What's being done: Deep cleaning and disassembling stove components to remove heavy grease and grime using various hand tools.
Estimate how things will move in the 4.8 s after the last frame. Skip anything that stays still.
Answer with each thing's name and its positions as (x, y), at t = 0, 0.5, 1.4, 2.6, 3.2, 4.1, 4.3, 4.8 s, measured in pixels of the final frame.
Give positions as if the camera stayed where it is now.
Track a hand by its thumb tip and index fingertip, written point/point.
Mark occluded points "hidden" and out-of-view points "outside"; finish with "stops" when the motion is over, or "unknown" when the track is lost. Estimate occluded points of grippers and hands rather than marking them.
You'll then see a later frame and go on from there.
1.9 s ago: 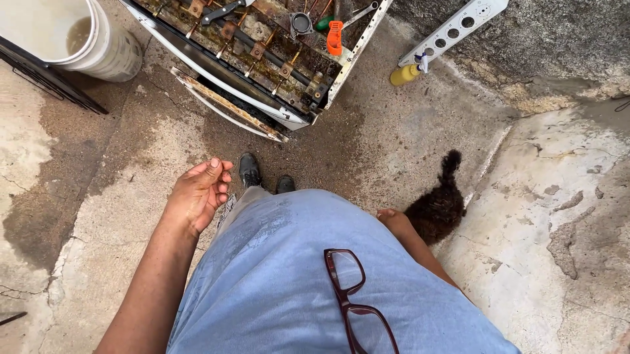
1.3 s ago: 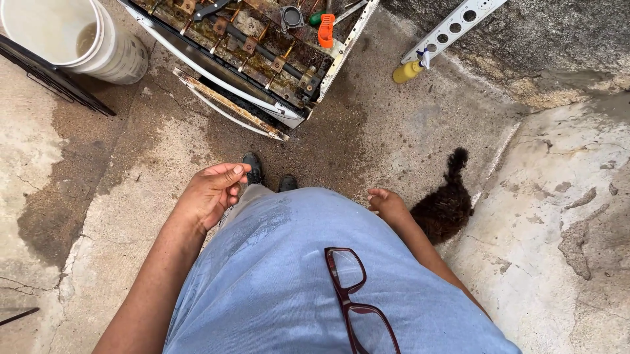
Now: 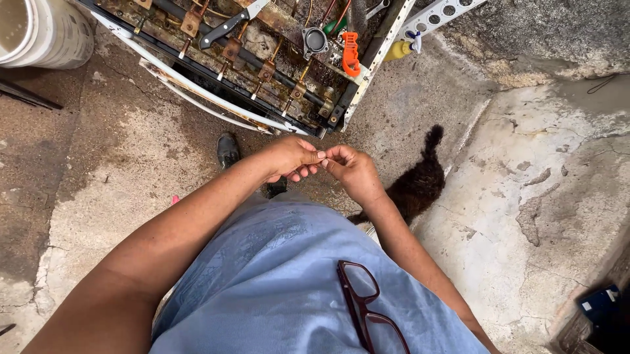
blue cordless screwdriver: hidden hidden hidden hidden outside outside (172, 31) outside
left hand: (325, 154)/(321, 164) (284, 151)/(282, 162) (258, 149)/(259, 160) (222, 133)/(226, 133) outside outside outside outside
right hand: (324, 161)/(323, 157) (332, 138)/(334, 133) (333, 140)/(337, 137) (325, 130)/(336, 121) outside (163, 19)/(183, 6) (170, 64)/(190, 46) (142, 29)/(173, 13)

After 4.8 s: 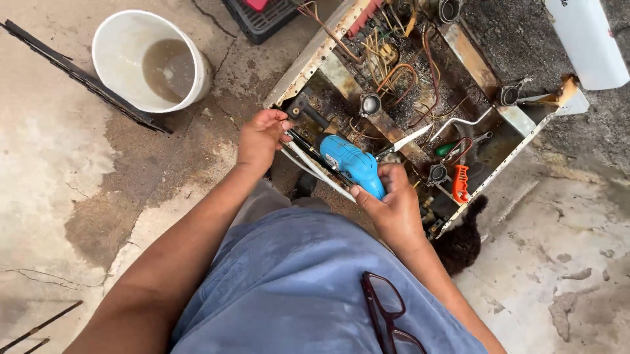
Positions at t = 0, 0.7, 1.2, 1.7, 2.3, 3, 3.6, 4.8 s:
blue cordless screwdriver: (354, 164) (332, 151) (331, 153) (320, 142) (312, 139) (311, 141) (351, 162) (481, 280)
left hand: (288, 122)/(286, 116) (290, 125)/(294, 119) (290, 124)/(293, 119) (289, 126)/(288, 116) (289, 128)/(292, 116) (284, 130)/(289, 116) (279, 142)/(277, 129) (423, 231)/(424, 229)
right hand: (358, 189)/(377, 178) (336, 176)/(358, 159) (337, 176)/(359, 160) (324, 166)/(344, 135) (313, 160)/(334, 127) (313, 164)/(335, 132) (353, 187)/(371, 160) (481, 296)/(489, 277)

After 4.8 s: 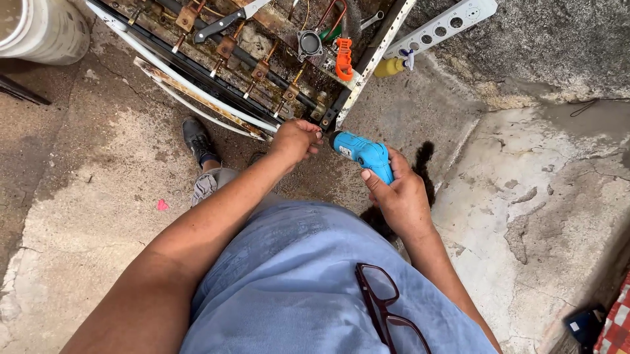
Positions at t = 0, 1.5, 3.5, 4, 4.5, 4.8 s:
blue cordless screwdriver: (366, 153) (359, 145) outside outside stops
right hand: (367, 171)/(381, 153) (359, 160)/(374, 144) outside outside (272, 95)/(280, 91) (336, 72)/(360, 59)

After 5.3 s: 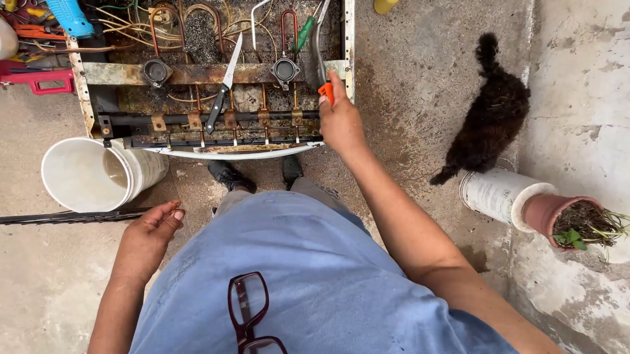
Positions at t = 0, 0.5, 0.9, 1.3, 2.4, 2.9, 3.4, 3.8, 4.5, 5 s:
wire brush with orange handle: (324, 87) (306, 105) (305, 104) (315, 103) (338, 105) (331, 94) (292, 117) (290, 106) (296, 98) (292, 92)
left hand: (180, 214)/(180, 204) (202, 138)/(206, 127) (222, 86)/(226, 74) (234, 87)/(249, 69) (232, 86)/(248, 73) (235, 78)/(245, 73) (238, 74)/(240, 71) (248, 81)/(238, 68) stops
right hand: (324, 98)/(334, 70) (306, 121)/(315, 99) (301, 114)/(312, 92) (309, 113)/(322, 92) (331, 115)/(345, 98) (322, 102)/(341, 86) (289, 121)/(302, 103) (283, 118)/(300, 99) (288, 108)/(308, 89) (282, 105)/(303, 86)

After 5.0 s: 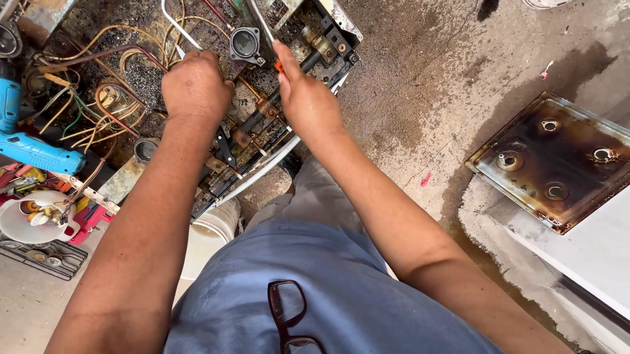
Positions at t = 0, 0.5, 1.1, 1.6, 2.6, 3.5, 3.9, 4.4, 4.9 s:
wire brush with orange handle: (278, 59) (293, 91) (284, 61) (271, 40) (293, 95) (307, 99) (307, 96) (278, 45) (282, 36)
left hand: (235, 87)/(211, 78) (236, 87)/(214, 77) (235, 86)/(213, 75) (231, 87)/(211, 76) (231, 88)/(211, 78) (225, 88)/(209, 71) (224, 90)/(213, 82) (222, 90)/(211, 81) (230, 90)/(214, 80)
right hand: (279, 82)/(283, 43) (299, 110)/(300, 76) (288, 82)/(291, 44) (274, 59)/(278, 19) (298, 115)/(298, 81) (315, 115)/(308, 89) (311, 111)/(303, 81) (282, 68)/(283, 30) (289, 50)/(274, 19)

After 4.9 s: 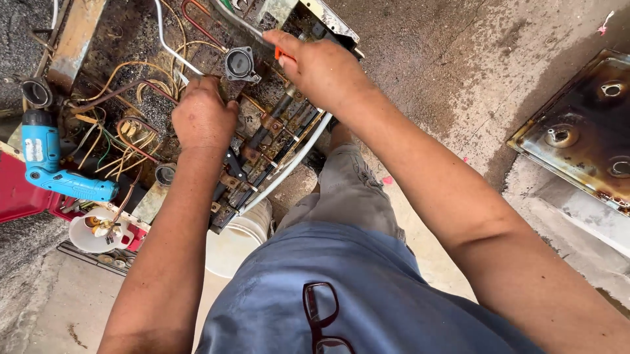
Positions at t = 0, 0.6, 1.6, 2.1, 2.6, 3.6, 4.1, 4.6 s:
wire brush with orange handle: (275, 49) (272, 52) (284, 62) (304, 60) (317, 93) (306, 77) (304, 61) (281, 59)
left hand: (236, 106)/(219, 98) (235, 107)/(218, 100) (240, 103)/(226, 93) (233, 100)/(226, 96) (227, 105)/(227, 95) (228, 108)/(225, 88) (231, 107)/(229, 89) (236, 120)/(222, 89)
right hand: (283, 63)/(265, 33) (285, 73)/(267, 39) (296, 81)/(282, 53) (306, 79)/(306, 41) (324, 109)/(321, 80) (312, 93)/(308, 60) (312, 75)/(306, 43) (285, 72)/(282, 41)

